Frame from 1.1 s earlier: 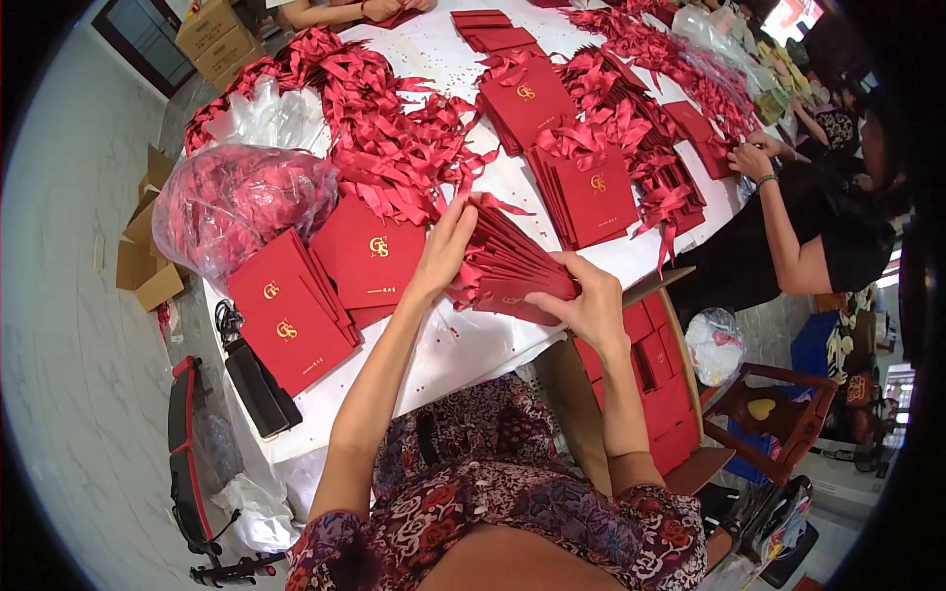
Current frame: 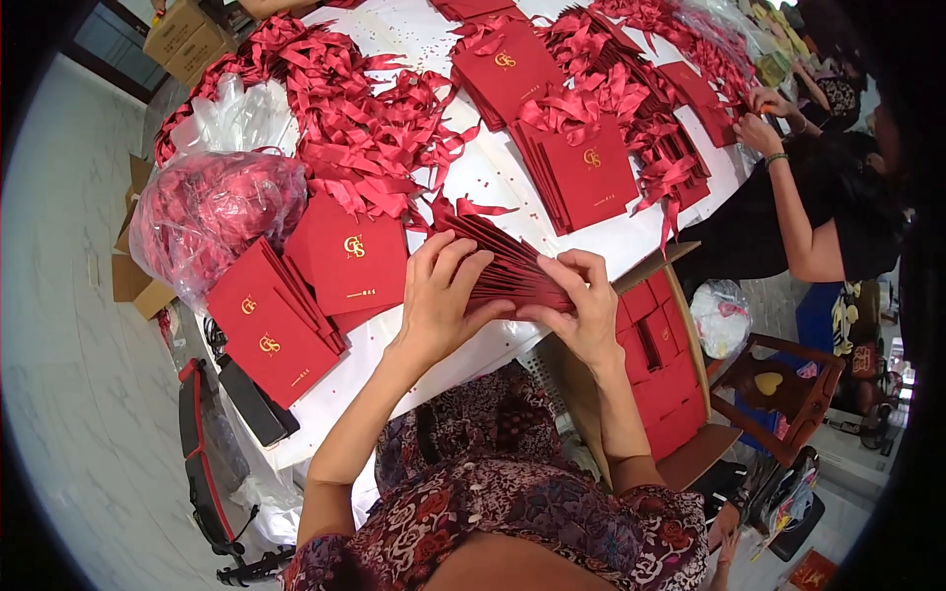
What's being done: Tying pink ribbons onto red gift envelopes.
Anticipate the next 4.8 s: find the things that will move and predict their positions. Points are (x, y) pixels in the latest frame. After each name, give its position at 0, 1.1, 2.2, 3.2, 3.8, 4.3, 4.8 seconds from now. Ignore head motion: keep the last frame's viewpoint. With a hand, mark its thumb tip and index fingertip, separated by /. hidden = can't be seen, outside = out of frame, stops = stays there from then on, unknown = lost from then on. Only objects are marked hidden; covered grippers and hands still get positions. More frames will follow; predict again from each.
stack of red gift envelopes with ribbons: (507, 269) (497, 252) (503, 262) (509, 265) (509, 265) (508, 267) (507, 259)
left hand: (503, 304)/(488, 252) (474, 279)/(461, 181) (493, 305)/(446, 212) (498, 301)/(457, 228) (497, 300)/(459, 233) (497, 300)/(458, 233) (497, 299)/(443, 222)
right hand: (524, 312)/(544, 256) (525, 292)/(546, 253) (507, 292)/(548, 223) (543, 291)/(572, 277) (543, 289)/(578, 260) (539, 290)/(571, 249) (538, 282)/(548, 222)

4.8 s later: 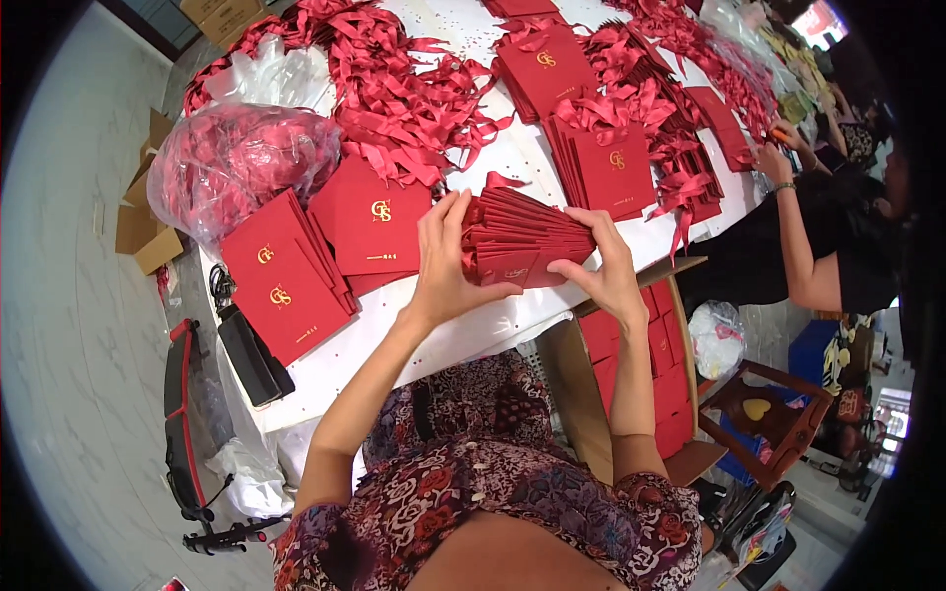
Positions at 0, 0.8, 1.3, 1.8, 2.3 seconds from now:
stack of red gift envelopes with ribbons: (525, 241) (518, 242) (518, 242) (522, 152) (499, 202)
left hand: (510, 279)/(469, 197) (441, 260)/(433, 250) (495, 176)/(486, 173) (500, 184)/(483, 180) (475, 198)/(463, 189)
right hand: (552, 267)/(568, 211) (549, 263)/(568, 215) (550, 261)/(566, 227) (547, 206)/(557, 174) (513, 259)/(548, 234)

